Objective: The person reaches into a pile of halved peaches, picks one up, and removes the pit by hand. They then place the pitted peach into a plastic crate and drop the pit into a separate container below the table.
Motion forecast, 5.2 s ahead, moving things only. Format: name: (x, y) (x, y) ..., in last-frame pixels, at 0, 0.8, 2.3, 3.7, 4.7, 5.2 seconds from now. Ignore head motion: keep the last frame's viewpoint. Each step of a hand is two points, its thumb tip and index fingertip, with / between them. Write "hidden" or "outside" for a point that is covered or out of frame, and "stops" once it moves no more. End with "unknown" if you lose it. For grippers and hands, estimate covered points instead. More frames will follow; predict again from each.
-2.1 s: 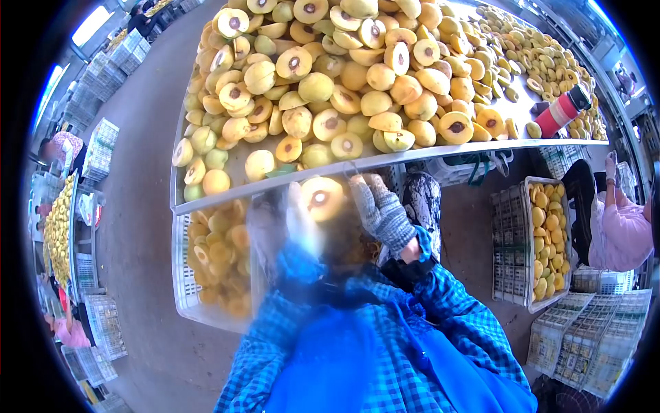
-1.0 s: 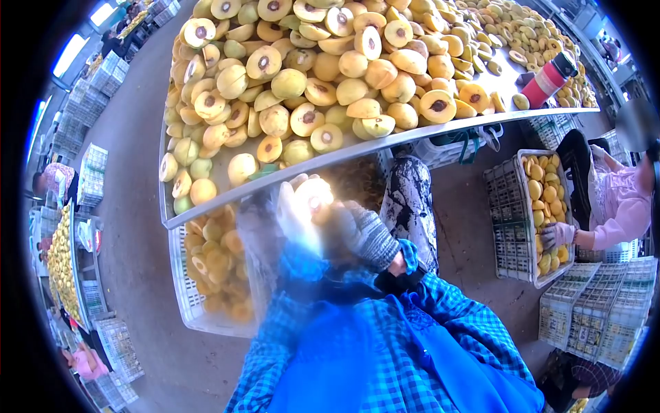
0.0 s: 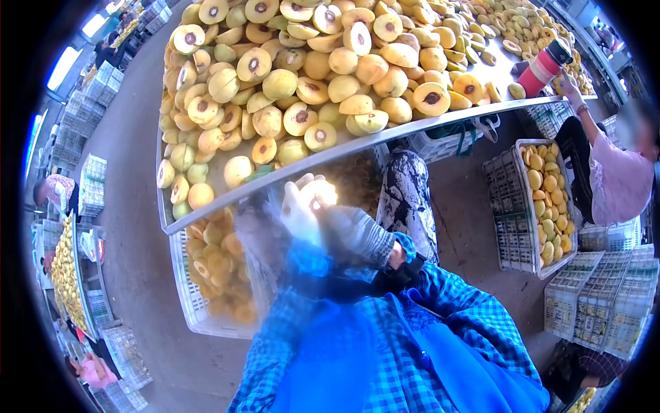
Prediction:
yellow peach half: (238, 171) (238, 171) (277, 192) (320, 202) (313, 200) (277, 205)
left hand: (286, 186)/(308, 179) (292, 183)/(319, 180) (246, 170)/(277, 162) (315, 187)/(320, 183) (320, 194)/(321, 184) (257, 194)/(268, 184)
right hand: (326, 213)/(319, 225) (339, 248)/(320, 235) (308, 214)/(295, 194) (336, 223)/(327, 216) (325, 216)/(318, 226) (337, 229)/(318, 233)

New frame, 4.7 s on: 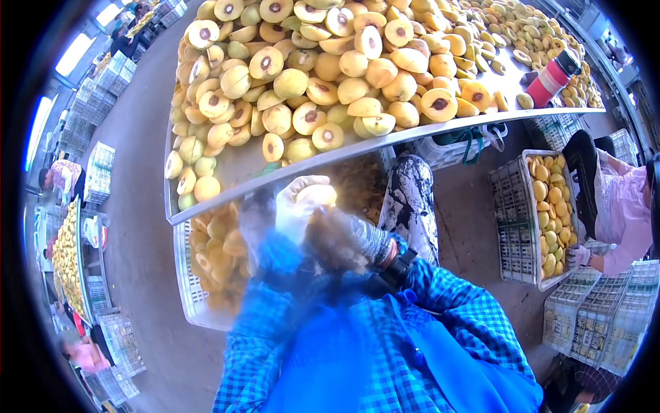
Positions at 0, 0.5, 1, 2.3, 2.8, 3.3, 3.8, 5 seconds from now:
yellow peach half: (317, 197) (281, 200) hidden hidden hidden hidden hidden hidden
yellow peach half: (235, 82) (235, 82) (229, 79) (280, 177) (299, 185) (305, 186) (311, 193) (325, 212)
left hand: (325, 192)/(326, 183) (263, 189)/(274, 180) (234, 89)/(219, 57) (244, 168)/(269, 154) (270, 172)/(291, 165) (281, 178)/(298, 166) (286, 180)/(306, 174) (303, 195)/(326, 193)
right hand: (328, 214)/(321, 224) (339, 228)/(320, 230) (329, 236)/(321, 223) (303, 198)/(300, 194) (315, 215)/(306, 200) (330, 206)/(324, 194) (329, 213)/(319, 202) (327, 239)/(316, 243)

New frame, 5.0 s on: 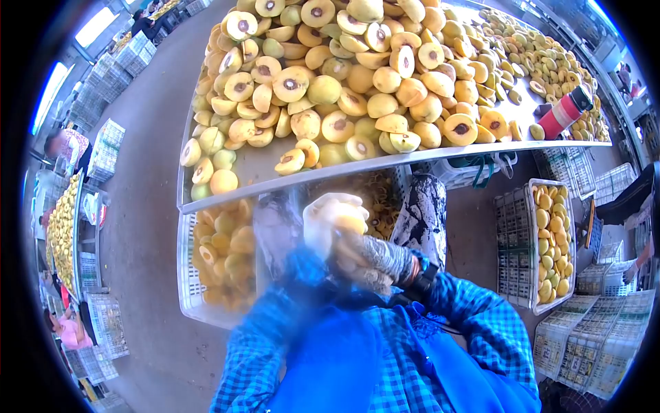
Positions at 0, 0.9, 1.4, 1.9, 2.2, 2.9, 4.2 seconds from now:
yellow peach half: (290, 162) (287, 154) (320, 180) (332, 188) (345, 194) (233, 214) hidden
small yellow peach half: (307, 153) (307, 153) (307, 153) (307, 153) (307, 153) (307, 153) (332, 194)
left hand: (334, 201)/(354, 201) (288, 148)/(283, 139) (299, 170)/(311, 162) (318, 185)/(327, 184) (332, 178)/(341, 183) (244, 201)/(227, 192) (311, 177)/(326, 178)
right hand: (352, 246)/(341, 248) (346, 226)/(343, 221) (332, 212)/(330, 201) (353, 199)/(355, 196) (341, 226)/(331, 234) (347, 248)/(345, 256) (345, 221)/(342, 206)

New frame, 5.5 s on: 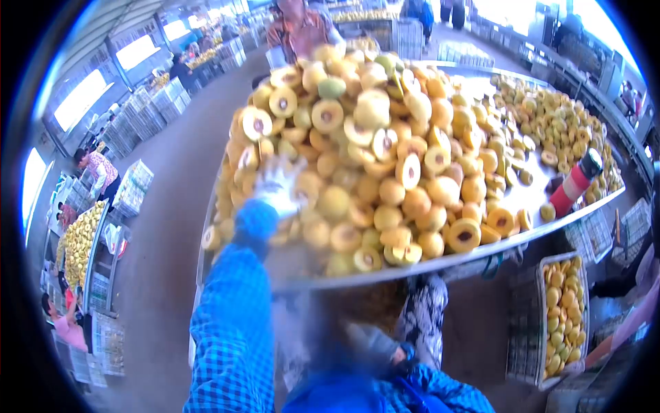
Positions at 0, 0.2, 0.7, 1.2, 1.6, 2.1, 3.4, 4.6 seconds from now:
peach half with dark pit: (305, 186) (304, 197) (310, 280) (327, 297) (335, 306) (339, 309) (344, 336) hidden
yellow peach half: (317, 233) (317, 233) (317, 233) (317, 233) (317, 233) (317, 233) (317, 233) (298, 257)
left hand: (304, 196)/(299, 164) (314, 210)/(310, 184) (284, 265)/(311, 262) (298, 286)/(318, 282) (310, 293)/(334, 292) (322, 300)/(341, 297) (354, 340)/(358, 328) (297, 249)/(302, 244)
right hand: (345, 341)/(341, 335) (345, 335)/(341, 324) (346, 322)/(336, 314) (335, 320)/(335, 312) (342, 325)/(336, 325) (348, 327)/(340, 329) (369, 366)/(358, 365) (356, 337)/(349, 332)

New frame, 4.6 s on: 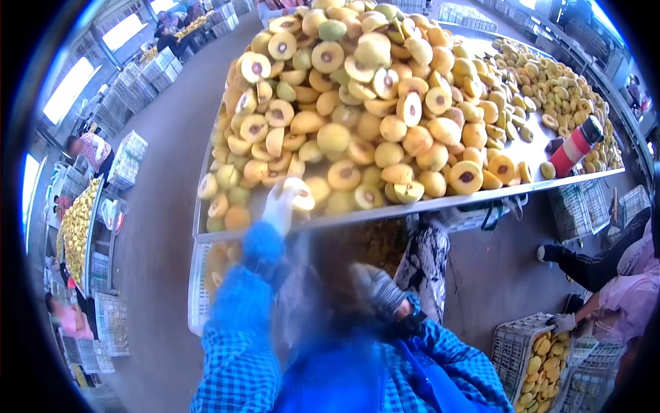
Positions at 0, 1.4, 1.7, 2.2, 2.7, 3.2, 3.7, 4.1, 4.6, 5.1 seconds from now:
yellow peach half: (297, 194) (329, 259) (326, 251) (337, 254) (342, 255) (357, 261) (355, 268) hidden hidden hidden
yellow peach half: (317, 190) (317, 190) (317, 190) (317, 190) (317, 190) (317, 190) (317, 190) (317, 190) (287, 202) (318, 239)
small metal pitting knife: hidden hidden (355, 260) hidden hidden hidden hidden (340, 274) hidden hidden
left hand: (296, 184)/(301, 181) (316, 241)/(338, 244) (301, 238)/(318, 230) (320, 245)/(332, 235) (319, 242)/(332, 239) (338, 242)/(354, 245) (336, 248)/(357, 254) (275, 225)/(266, 198) (268, 194)/(282, 181) (290, 225)/(314, 219)
right hand: (356, 282)/(350, 277) (341, 271)/(350, 264) (357, 275)/(351, 267) (350, 283)/(345, 259) (346, 286)/(342, 264) (355, 299)/(349, 276) (355, 304)/(342, 291) (345, 295)/(345, 292) (355, 272)/(349, 266) (329, 265)/(327, 258)

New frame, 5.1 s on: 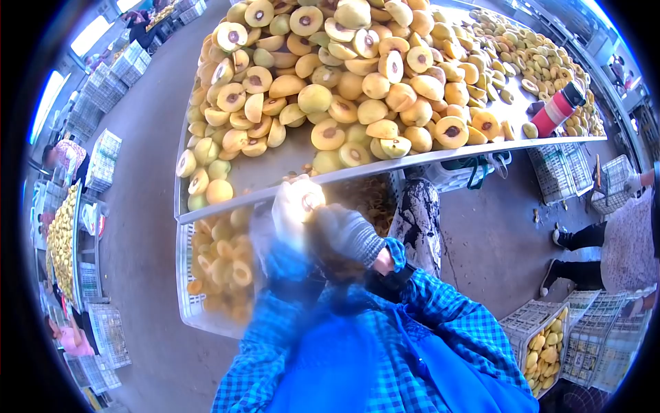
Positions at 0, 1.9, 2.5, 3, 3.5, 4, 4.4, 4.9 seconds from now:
yellow peach half: (307, 198) (326, 267) hidden hidden hidden hidden hidden hidden
large greenish-yellow peach half: (315, 99) (315, 99) (315, 99) (322, 117) (333, 140) (347, 173) (342, 189) (348, 193)
small metal pitting knife: hidden hidden (336, 244) (348, 230) (363, 212) (382, 191) hidden hidden
left hand: (277, 186)/(302, 178) (341, 260)/(337, 256) (213, 220)/(197, 203) unknown
right hand: (320, 225)/(318, 219) (348, 294)/(331, 288) (344, 263)/(338, 263) unknown

